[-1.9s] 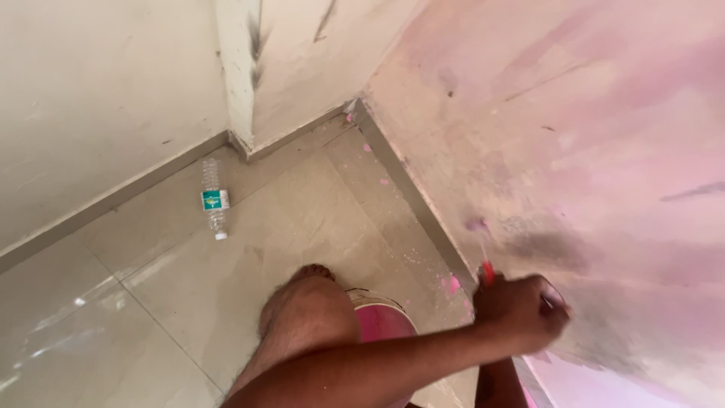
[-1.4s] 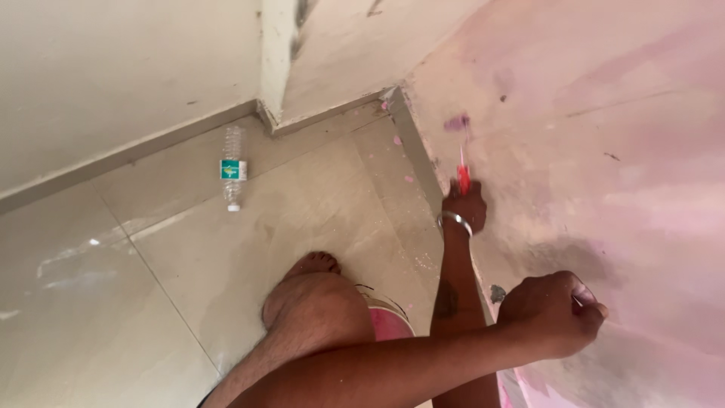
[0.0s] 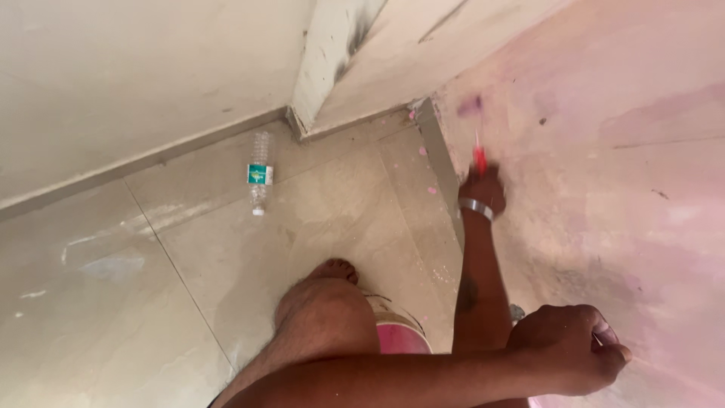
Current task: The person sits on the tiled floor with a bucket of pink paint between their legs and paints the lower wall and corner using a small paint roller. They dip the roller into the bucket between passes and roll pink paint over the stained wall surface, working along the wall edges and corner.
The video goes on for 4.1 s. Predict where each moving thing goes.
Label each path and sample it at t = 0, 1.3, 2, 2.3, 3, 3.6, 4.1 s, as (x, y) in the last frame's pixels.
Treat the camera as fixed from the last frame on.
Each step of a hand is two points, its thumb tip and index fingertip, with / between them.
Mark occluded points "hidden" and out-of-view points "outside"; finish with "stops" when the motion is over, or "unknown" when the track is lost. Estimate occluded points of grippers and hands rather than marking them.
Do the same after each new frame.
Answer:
small paint roller with red handle: (477, 139) (497, 182) (487, 224) (459, 140) (458, 145) (497, 249) (633, 200)
left hand: (623, 361)/(603, 355) (630, 354)/(607, 347) (498, 141)/(497, 137) (493, 139)/(483, 152) (495, 149)/(490, 158) (500, 159)/(488, 166) (485, 134)/(479, 144)
right hand: (473, 166)/(487, 170) (481, 205)/(496, 206) (477, 243)/(492, 245) (452, 162)/(468, 166) (444, 166)/(460, 174) (486, 273)/(495, 280) (575, 239)/(588, 245)

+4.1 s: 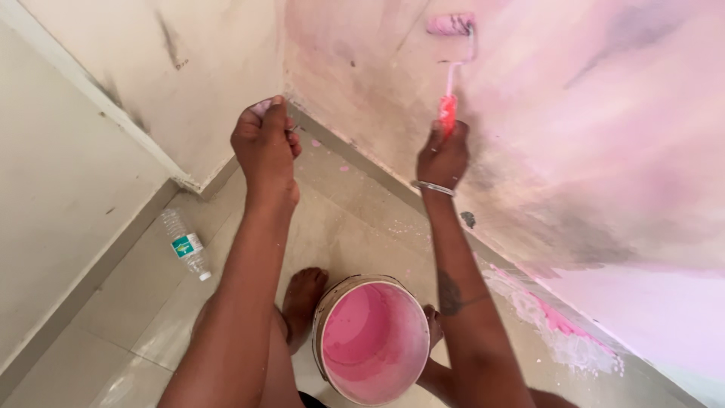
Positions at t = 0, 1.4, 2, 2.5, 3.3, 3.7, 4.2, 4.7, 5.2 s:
small paint roller with red handle: (451, 77) (511, 12) (460, 77) (440, 94) (458, 53) outside outside outside outside
left hand: (279, 100)/(282, 110) (328, 108)/(329, 112) (431, 131)/(433, 126) (424, 130)/(429, 131) (452, 88)/(429, 96) outside (667, 49)/(639, 11) (666, 51)/(617, 33) outside
right hand: (437, 132)/(450, 130) (484, 71)/(487, 81) (438, 126)/(456, 120) (418, 187)/(427, 167) (457, 247)/(472, 217) (471, 248)/(488, 222) (478, 246)/(495, 221) (474, 235)/(491, 212) (469, 229)/(486, 208)

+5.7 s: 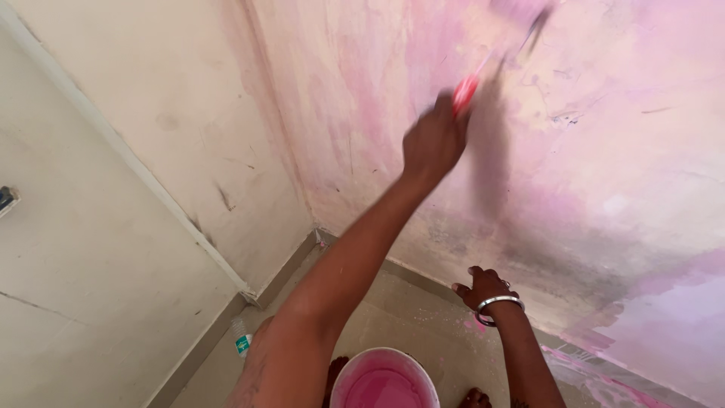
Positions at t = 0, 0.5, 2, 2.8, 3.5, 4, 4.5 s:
small paint roller with red handle: (485, 61) (429, 173) (383, 128) (360, 78) (343, 82) (334, 106) hidden
left hand: (466, 112)/(448, 101) (422, 202)/(407, 199) (385, 157)/(370, 159) (367, 107)/(352, 114) (349, 107)/(335, 112) (339, 119)/(325, 121) (324, 39)/(308, 44)
right hand: (454, 287)/(473, 271) (456, 291)/(474, 273) (451, 293)/(469, 275) (445, 292)/(464, 273) (443, 293)/(460, 274) (442, 287)/(461, 271) (437, 286)/(454, 270)

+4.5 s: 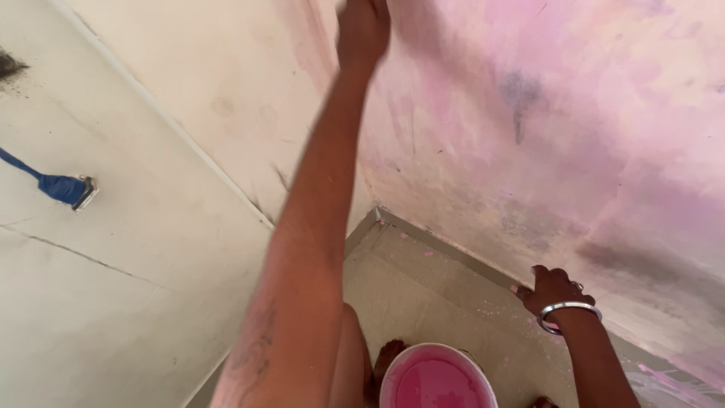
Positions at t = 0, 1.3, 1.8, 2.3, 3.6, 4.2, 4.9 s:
small paint roller with red handle: hidden (331, 3) (368, 101) hidden (304, 12) (375, 131) (360, 123)
left hand: outside/(370, 2) outside/(343, 33) (367, 108)/(357, 122) unknown
right hand: (513, 288)/(537, 270) (503, 291)/(525, 272) (497, 296)/(517, 275) (496, 294)/(515, 274) (510, 307)/(529, 286) (515, 319)/(536, 298) (520, 322)/(539, 300)

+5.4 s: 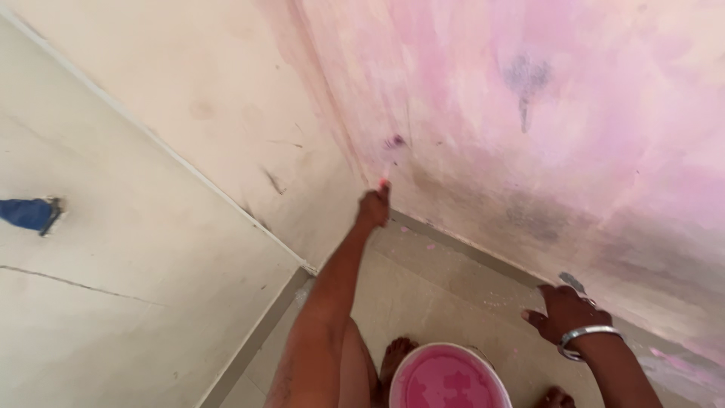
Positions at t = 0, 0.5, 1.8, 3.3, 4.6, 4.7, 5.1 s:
small paint roller with red handle: (389, 165) (385, 162) (419, 180) (439, 180) (464, 193) (458, 184) (434, 106)
left hand: (390, 172)/(383, 201) (388, 163)/(393, 197) (420, 185)/(419, 209) (443, 187)/(440, 216) (469, 201)/(459, 224) (467, 198)/(463, 223) (451, 130)/(448, 153)
right hand: (526, 315)/(544, 289) (533, 317)/(552, 292) (530, 313)/(549, 287) (519, 308)/(539, 281) (528, 305)/(547, 280) (528, 308)/(548, 282) (541, 309)/(562, 285)

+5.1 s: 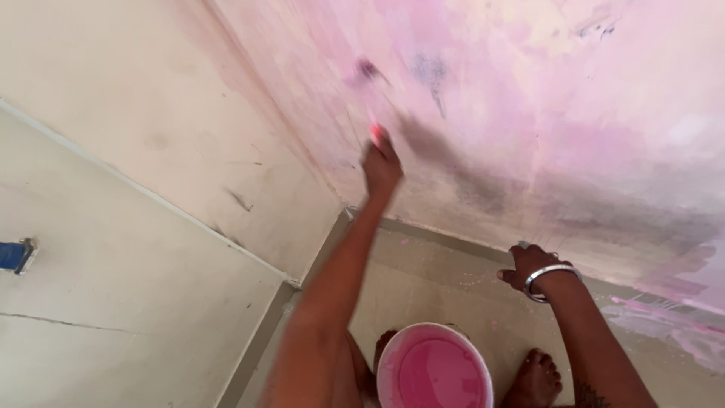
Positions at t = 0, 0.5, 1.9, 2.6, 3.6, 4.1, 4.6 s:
small paint roller with red handle: (369, 109) (370, 115) (467, 260) (454, 388) (480, 386) (487, 400) (474, 397)
left hand: (387, 127)/(390, 149) (385, 131)/(385, 155) (482, 292)/(477, 284) (419, 257)/(405, 257) (422, 259)/(408, 259) stops
right hand: (499, 274)/(515, 250) (497, 276)/(515, 253) (489, 292)/(505, 259) (469, 405)/(466, 392) outside/(501, 403) outside outside/(498, 407)

